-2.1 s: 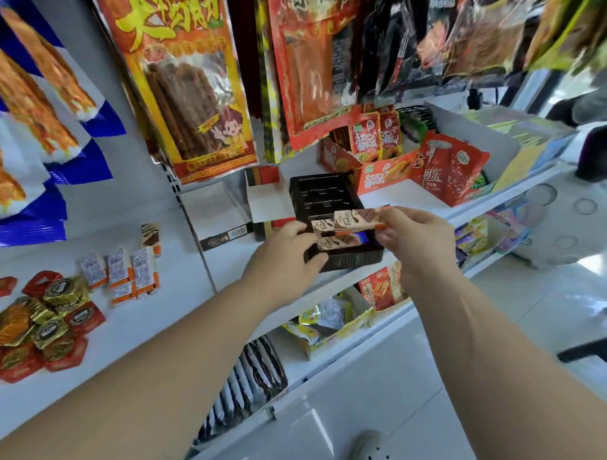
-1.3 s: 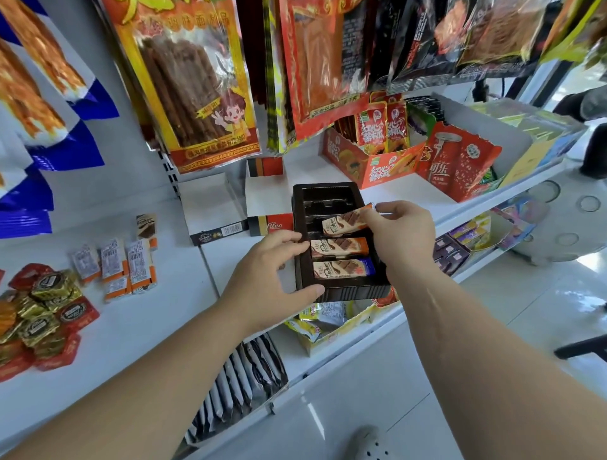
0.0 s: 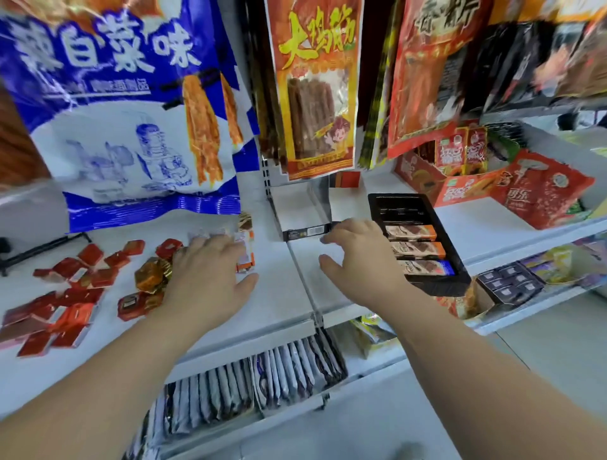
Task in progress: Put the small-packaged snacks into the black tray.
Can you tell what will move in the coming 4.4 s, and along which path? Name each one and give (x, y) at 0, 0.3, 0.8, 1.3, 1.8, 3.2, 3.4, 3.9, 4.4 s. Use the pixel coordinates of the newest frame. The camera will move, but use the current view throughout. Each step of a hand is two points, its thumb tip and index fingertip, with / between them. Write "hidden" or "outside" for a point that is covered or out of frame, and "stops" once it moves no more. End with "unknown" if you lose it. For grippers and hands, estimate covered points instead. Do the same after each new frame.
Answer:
small orange-tipped chocolate packet: (245, 250) (245, 250) (253, 259) (289, 276) (310, 269) (302, 274) (297, 270) (341, 256) (422, 243)
small stack of orange-tipped chocolate packets: (223, 252) (223, 252) (234, 271) (257, 293) (271, 293) (289, 272) (289, 267) (334, 261) (422, 247)
left hand: (258, 271)/(244, 248) (229, 274)/(222, 236) (237, 291)/(237, 275) (257, 303)/(268, 271) (273, 300)/(276, 284) (297, 263)/(307, 261) (307, 277)/(307, 257) (338, 264)/(339, 239) (390, 293)/(398, 261)
right hand: (323, 257)/(324, 243) (257, 278)/(251, 251) (255, 292)/(256, 280) (305, 294)/(297, 279) (325, 274)/(317, 258) (312, 250)/(307, 245) (309, 252)/(309, 244) (351, 252)/(351, 235) (450, 234)/(455, 223)

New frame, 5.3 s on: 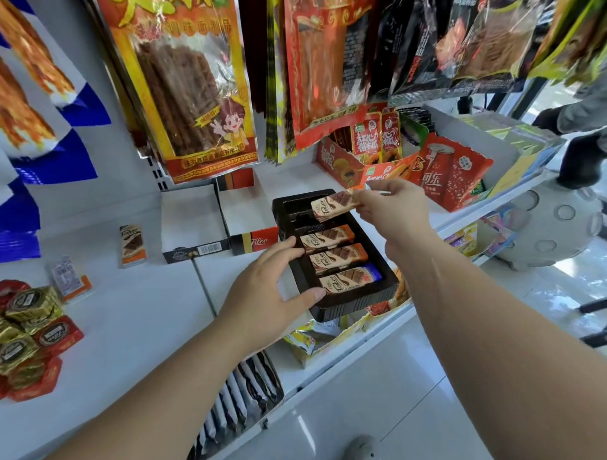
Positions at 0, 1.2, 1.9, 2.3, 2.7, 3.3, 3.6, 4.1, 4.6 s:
black plastic tray: (334, 251) (329, 251) (324, 252) (315, 251) stops
small orange-tipped chocolate packet: (337, 204) (314, 220) stops
small stack of orange-tipped chocolate packets: (337, 208) (314, 222) (317, 224) hidden hidden hidden hidden hidden hidden
small orange-tipped chocolate packet: (133, 244) (133, 244) (133, 244) (133, 244) (133, 244) (167, 275) (206, 312) (212, 319) (224, 298)
small orange-tipped chocolate packet: (69, 278) (69, 278) (69, 278) (69, 278) (69, 278) (131, 314) (174, 349) (171, 354) (191, 328)
left hand: (322, 290)/(306, 247) (322, 290)/(305, 246) (311, 282)/(300, 240) (181, 281)/(166, 261) (93, 295)/(80, 274) (133, 324)/(129, 314) (184, 372)/(178, 344) (173, 377)/(181, 327) (167, 331)/(184, 320)
right hand: (356, 189)/(366, 186) (341, 210)/(338, 201) (337, 214)/(338, 202) (244, 252)/(246, 247) (138, 296)/(128, 265) (166, 307)/(167, 297) (202, 350)/(199, 340) (202, 366)/(197, 315) (239, 308)/(239, 302)

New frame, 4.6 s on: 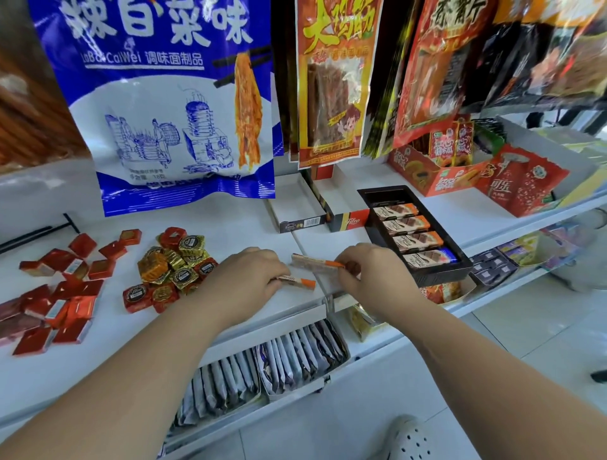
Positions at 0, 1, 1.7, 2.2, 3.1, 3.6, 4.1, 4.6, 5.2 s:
small orange-tipped chocolate packet: (318, 264) (343, 258) (351, 251) (355, 249) (367, 233) (416, 228) (436, 220) (395, 200) (378, 210)
small orange-tipped chocolate packet: (296, 281) (350, 252) (347, 244) (327, 231) (368, 235) (420, 230) (440, 221) (398, 201) (380, 210)
left hand: (285, 278)/(293, 273) (322, 253)/(340, 252) (328, 252)/(339, 242) (309, 242)/(321, 232) (348, 242)/(363, 233) (391, 244)/(390, 225) (407, 269)/(396, 255) (414, 268)/(384, 220) (411, 270)/(382, 220)
right hand: (339, 269)/(336, 265) (376, 237)/(368, 234) (377, 229)/(374, 234) (375, 239)/(375, 229) (395, 226)/(396, 222) (445, 221)/(449, 217) (464, 215)/(470, 211) (413, 191)/(422, 184) (401, 199)/(401, 200)

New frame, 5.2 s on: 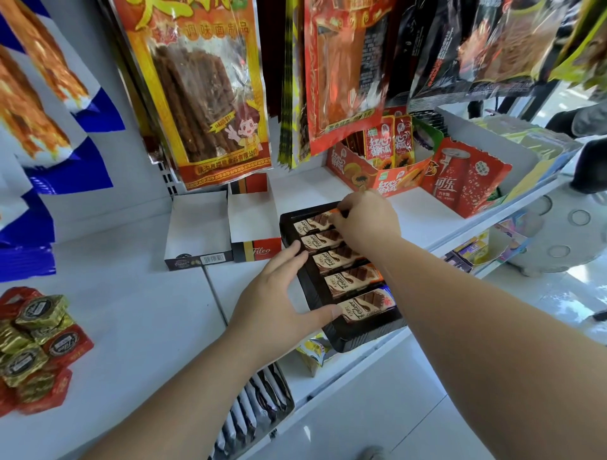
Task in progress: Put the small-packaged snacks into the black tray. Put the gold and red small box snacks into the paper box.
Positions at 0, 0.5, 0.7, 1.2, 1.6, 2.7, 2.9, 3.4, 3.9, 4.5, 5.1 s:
black plastic tray: (340, 273) (346, 273) (349, 271) (345, 244) (343, 212) (337, 203) stops
small orange-tipped chocolate packet: (315, 224) (310, 174) stops
red and gold small box snack: (42, 390) (42, 390) (42, 390) (42, 390) (42, 390) (42, 390) (42, 390) (42, 390) (42, 391) (98, 382) (140, 364)
red and gold small box snack: outside outside outside outside outside outside outside outside outside outside (34, 407)
left hand: (343, 310)/(309, 243) (346, 305)/(309, 240) (356, 335)/(314, 247) (374, 306)/(318, 234) (357, 256)/(315, 210) (123, 350)/(124, 311) outside outside outside (6, 420)/outside (27, 427)/(37, 391)
right hand: (335, 211)/(338, 211) (341, 213)/(342, 205) (363, 230)/(374, 221) (394, 251)/(412, 243) (383, 241)/(393, 226) (209, 284)/(223, 265) (111, 347)/(137, 312) (5, 415)/(29, 365) (38, 424)/(51, 382) (101, 400)/(87, 369) (109, 393)/(149, 334)

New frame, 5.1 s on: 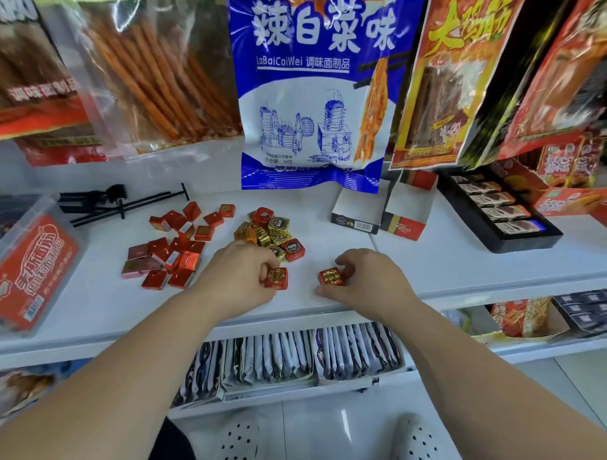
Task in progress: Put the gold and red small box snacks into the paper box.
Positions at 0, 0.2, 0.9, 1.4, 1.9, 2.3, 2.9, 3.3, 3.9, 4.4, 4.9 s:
red and white paper box: (409, 205) (409, 205) (411, 207) (415, 238) (421, 233) stops
red and gold small box snack: (331, 278) (337, 279) (409, 257) (438, 294) (442, 254) (438, 252) (433, 253) (431, 252) (417, 267) (424, 274) (422, 272)
red and gold small box snack: (276, 278) (287, 285) (360, 242) (407, 250) (407, 252) (410, 246) (409, 239) (404, 241) (404, 247) (401, 263) (400, 267)
left hand: (276, 286)/(282, 269) (292, 294)/(291, 275) (364, 248)/(360, 230) (407, 262)/(411, 238) (406, 265)/(411, 240) (414, 261)/(415, 231) (423, 253)/(404, 235) (403, 242)/(411, 212) (415, 257)/(404, 238) (414, 288)/(403, 251) (405, 282)/(404, 262)
right hand: (318, 286)/(335, 262) (328, 284)/(332, 272) (405, 264)/(406, 251) (442, 306)/(428, 285) (442, 267)/(437, 237) (436, 266)/(434, 239) (427, 266)/(426, 240) (429, 260)/(429, 234) (422, 262)/(419, 264) (424, 287)/(416, 254) (419, 287)/(417, 271)

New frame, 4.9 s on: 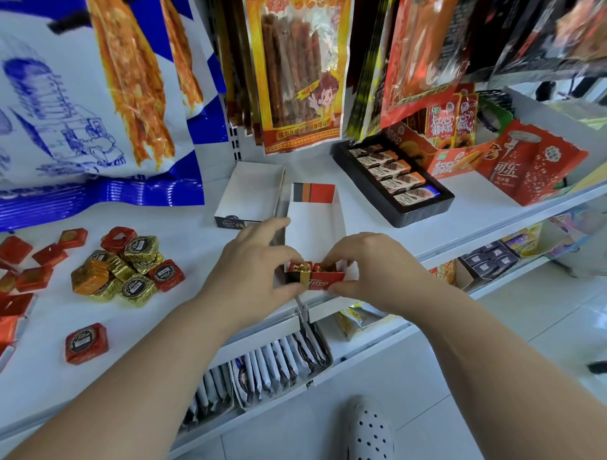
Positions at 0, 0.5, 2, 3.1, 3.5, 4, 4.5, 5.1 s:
red and gold small box snack: (86, 343) (86, 343) (133, 323) (146, 336) (160, 328) (182, 301) (294, 241) (309, 265)
red and gold small box snack: (166, 275) hidden (203, 305) (199, 316) (206, 315) (235, 280) (336, 246) (332, 265)
left hand: (307, 286)/(304, 261) (237, 277)/(224, 265) (139, 305)/(151, 293) (148, 354)/(168, 313) (161, 349)/(176, 302) (196, 306)/(189, 289) (296, 250)/(296, 228) (321, 261)/(316, 258)
right hand: (323, 287)/(320, 268) (276, 260)/(282, 223) (212, 289)/(208, 279) (207, 328)/(194, 298) (214, 325)/(206, 293) (241, 294)/(240, 263) (334, 255)/(336, 229) (333, 261)/(328, 254)

